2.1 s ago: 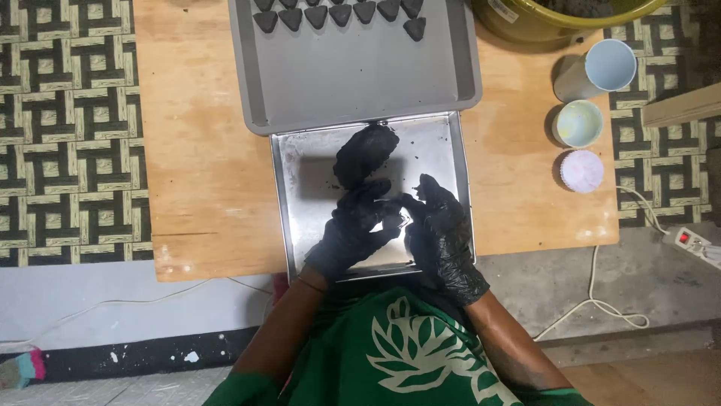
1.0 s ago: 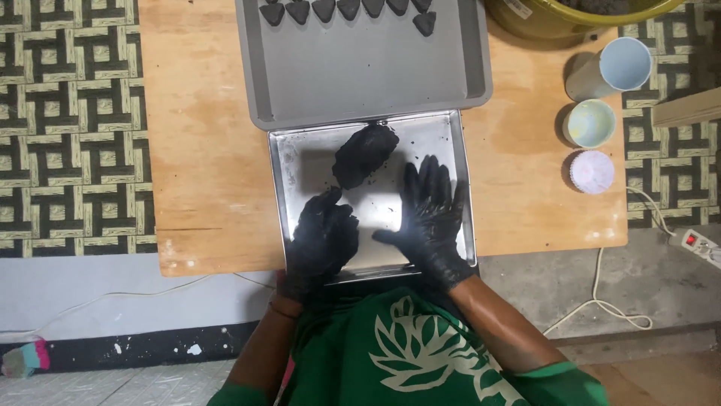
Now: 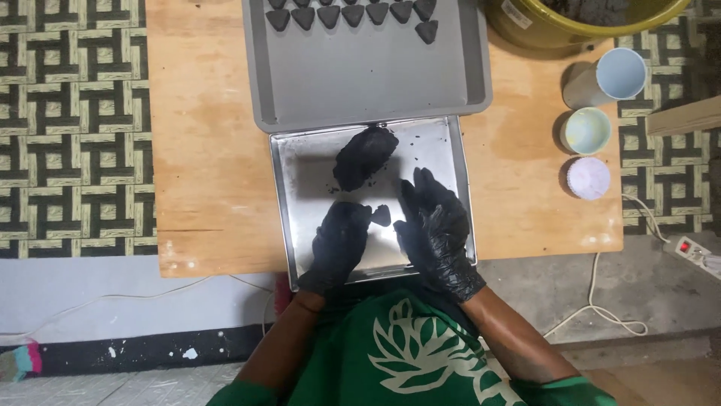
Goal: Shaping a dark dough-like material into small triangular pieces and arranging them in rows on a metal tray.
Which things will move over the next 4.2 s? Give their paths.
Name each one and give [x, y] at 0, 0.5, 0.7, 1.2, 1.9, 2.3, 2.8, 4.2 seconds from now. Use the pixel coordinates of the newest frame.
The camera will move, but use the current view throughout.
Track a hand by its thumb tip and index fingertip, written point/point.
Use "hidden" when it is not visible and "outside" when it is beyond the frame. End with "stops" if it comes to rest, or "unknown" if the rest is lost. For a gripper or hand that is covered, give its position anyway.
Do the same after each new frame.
left hand: [368, 206]/[360, 214] [368, 208]/[364, 209] [379, 209]/[367, 211] [363, 197]/[353, 206] [344, 202]/[340, 201] [371, 220]/[365, 205] [369, 213]/[360, 217] [394, 220]/[382, 202]
right hand: [391, 223]/[403, 175] [392, 235]/[394, 191] [390, 229]/[394, 187] [370, 241]/[380, 189] [366, 246]/[347, 203] [383, 220]/[385, 197] [390, 223]/[395, 204] [379, 209]/[399, 193]

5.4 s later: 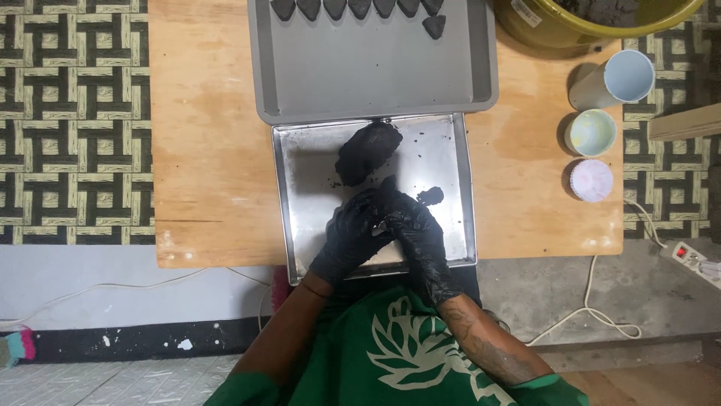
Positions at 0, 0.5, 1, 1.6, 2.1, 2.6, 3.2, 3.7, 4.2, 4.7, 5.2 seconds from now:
triangular metal cutter: [381, 226] [380, 226] [380, 227] [379, 228] [383, 224] [358, 207] [380, 220] [385, 215] [389, 209] hidden hidden
dark triangular dough piece: hidden hidden hidden hidden [389, 219] [385, 205] [409, 52] [402, 26] [407, 32] [412, 24] [411, 24]
left hand: [393, 220]/[384, 206] [396, 222]/[386, 204] [397, 217]/[390, 202] [395, 219]/[390, 205] [406, 216]/[385, 203] [385, 199]/[358, 180] [403, 217]/[386, 182] [402, 220]/[391, 183] [396, 196]/[400, 183] [393, 190]/[379, 202] [407, 219]/[398, 187]
right hand: [371, 230]/[397, 204] [368, 223]/[394, 204] [370, 221]/[395, 201] [372, 220]/[395, 197] [380, 222]/[399, 197] [388, 214]/[401, 184] [409, 61]/[414, 45] [433, 53]/[427, 28] [393, 78]/[403, 41] [385, 77]/[404, 35] [395, 71]/[425, 25]

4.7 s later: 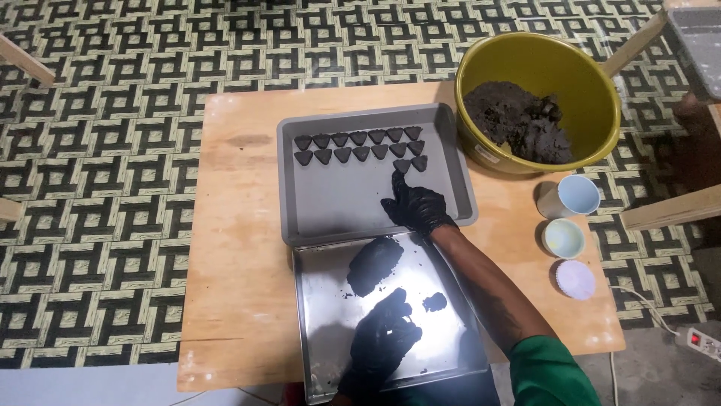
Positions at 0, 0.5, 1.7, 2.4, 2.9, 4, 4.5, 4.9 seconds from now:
left hand: [400, 302]/[389, 313] [415, 327]/[404, 296] [398, 305]/[400, 296] [412, 331]/[400, 295] [414, 331]/[402, 294] [401, 330]/[379, 300] [387, 329]/[386, 310] [380, 325]/[383, 318]
right hand: [385, 203]/[397, 172] [392, 198]/[412, 163] [394, 201]/[407, 171] [391, 199]/[395, 174] [386, 199]/[396, 173] [420, 317]/[421, 306] [420, 301]/[418, 286] [432, 294]/[424, 281]

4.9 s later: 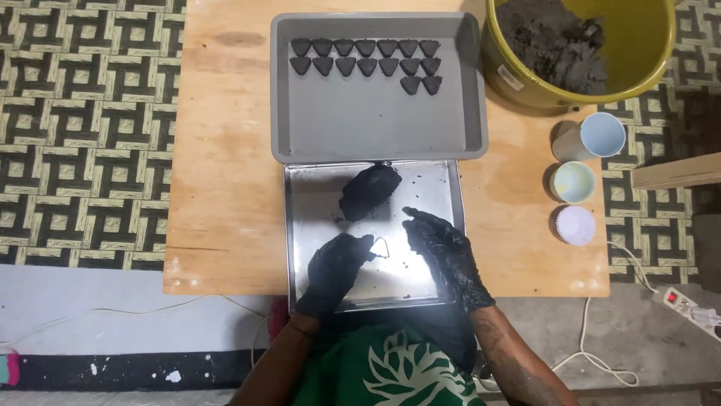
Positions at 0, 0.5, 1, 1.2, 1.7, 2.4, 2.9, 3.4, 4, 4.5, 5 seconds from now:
triangular metal cutter: [379, 248] [375, 246] [387, 261] [391, 262] [395, 245] [387, 248] [385, 245] [385, 247] [386, 247] [388, 248] [392, 246]
small dark dough lump: hidden hidden [411, 229] [410, 231] [411, 233] [391, 228] [392, 229] [400, 233] [404, 234] [395, 235] [397, 239]
left hand: [368, 251]/[371, 245] [366, 267]/[354, 231] [380, 270]/[378, 233] [401, 273]/[402, 238] [400, 264]/[401, 219] [397, 251]/[390, 230] [399, 253]/[386, 227] [398, 260]/[388, 225] [389, 249]/[386, 232] [385, 249]/[379, 250] [394, 239]/[376, 252]
right hand: [426, 225]/[419, 212] [411, 235]/[405, 227] [419, 234]/[414, 220] [411, 230]/[412, 220] [404, 228]/[410, 222] [392, 230]/[388, 220] [384, 235]/[386, 228] [407, 231]/[408, 224] [408, 228]/[408, 215] [402, 231]/[400, 221] [403, 228]/[409, 218]

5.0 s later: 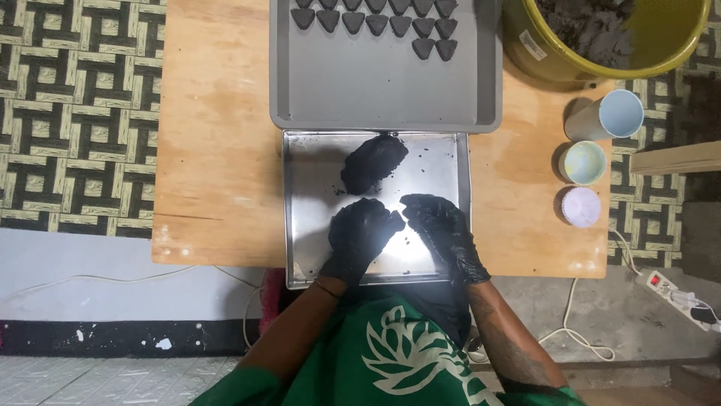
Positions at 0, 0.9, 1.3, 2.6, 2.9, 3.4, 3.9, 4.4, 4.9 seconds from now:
small dark dough lump: [403, 214] [408, 222] [410, 216] [411, 206] [419, 204] [411, 222] [414, 214] stops
left hand: [398, 215]/[379, 228] [386, 227]/[382, 227] [389, 225]/[383, 224] [398, 224]/[393, 232] [397, 217]/[392, 227] [396, 232]/[388, 227] [397, 228]/[397, 221] [408, 223]/[397, 229] [409, 231]/[397, 211]
right hand: [410, 204]/[416, 193] [420, 217]/[413, 216] [419, 211]/[418, 210] [403, 202]/[411, 209] [422, 202]/[424, 197] [421, 227]/[409, 217] [412, 219]/[413, 209] [419, 219]/[418, 212] [441, 218]/[419, 205]

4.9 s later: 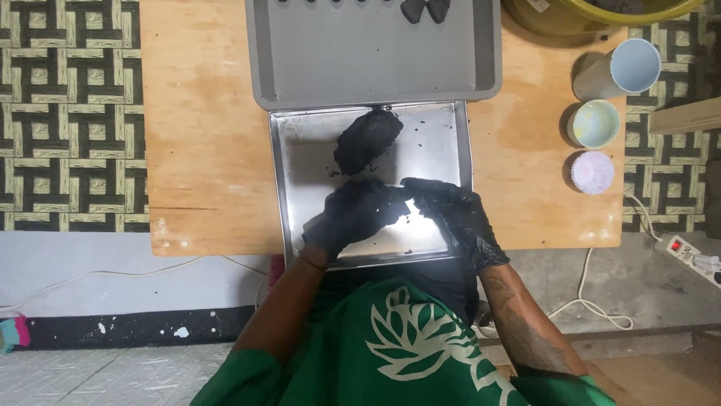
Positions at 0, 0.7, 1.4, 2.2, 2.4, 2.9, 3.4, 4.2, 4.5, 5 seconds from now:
small dark dough lump: [415, 192] [407, 204] [416, 193] [401, 205] [404, 204] [421, 196] [424, 188] hidden hidden hidden
left hand: [405, 210]/[391, 189] [401, 213]/[391, 207] [397, 197]/[387, 203] [382, 214]/[376, 214] [379, 212]/[369, 216] [398, 200]/[382, 205] [372, 199]/[366, 203] [390, 208]/[386, 208] [392, 207]/[388, 210] [378, 215]/[380, 215]
right hand: [438, 194]/[415, 182] [420, 198]/[400, 193] [417, 192]/[415, 182] [408, 212]/[396, 202] [407, 220]/[411, 209] [445, 198]/[435, 199] [423, 212]/[427, 197] [418, 203]/[417, 185] [410, 204]/[421, 188] [385, 210]/[414, 144]

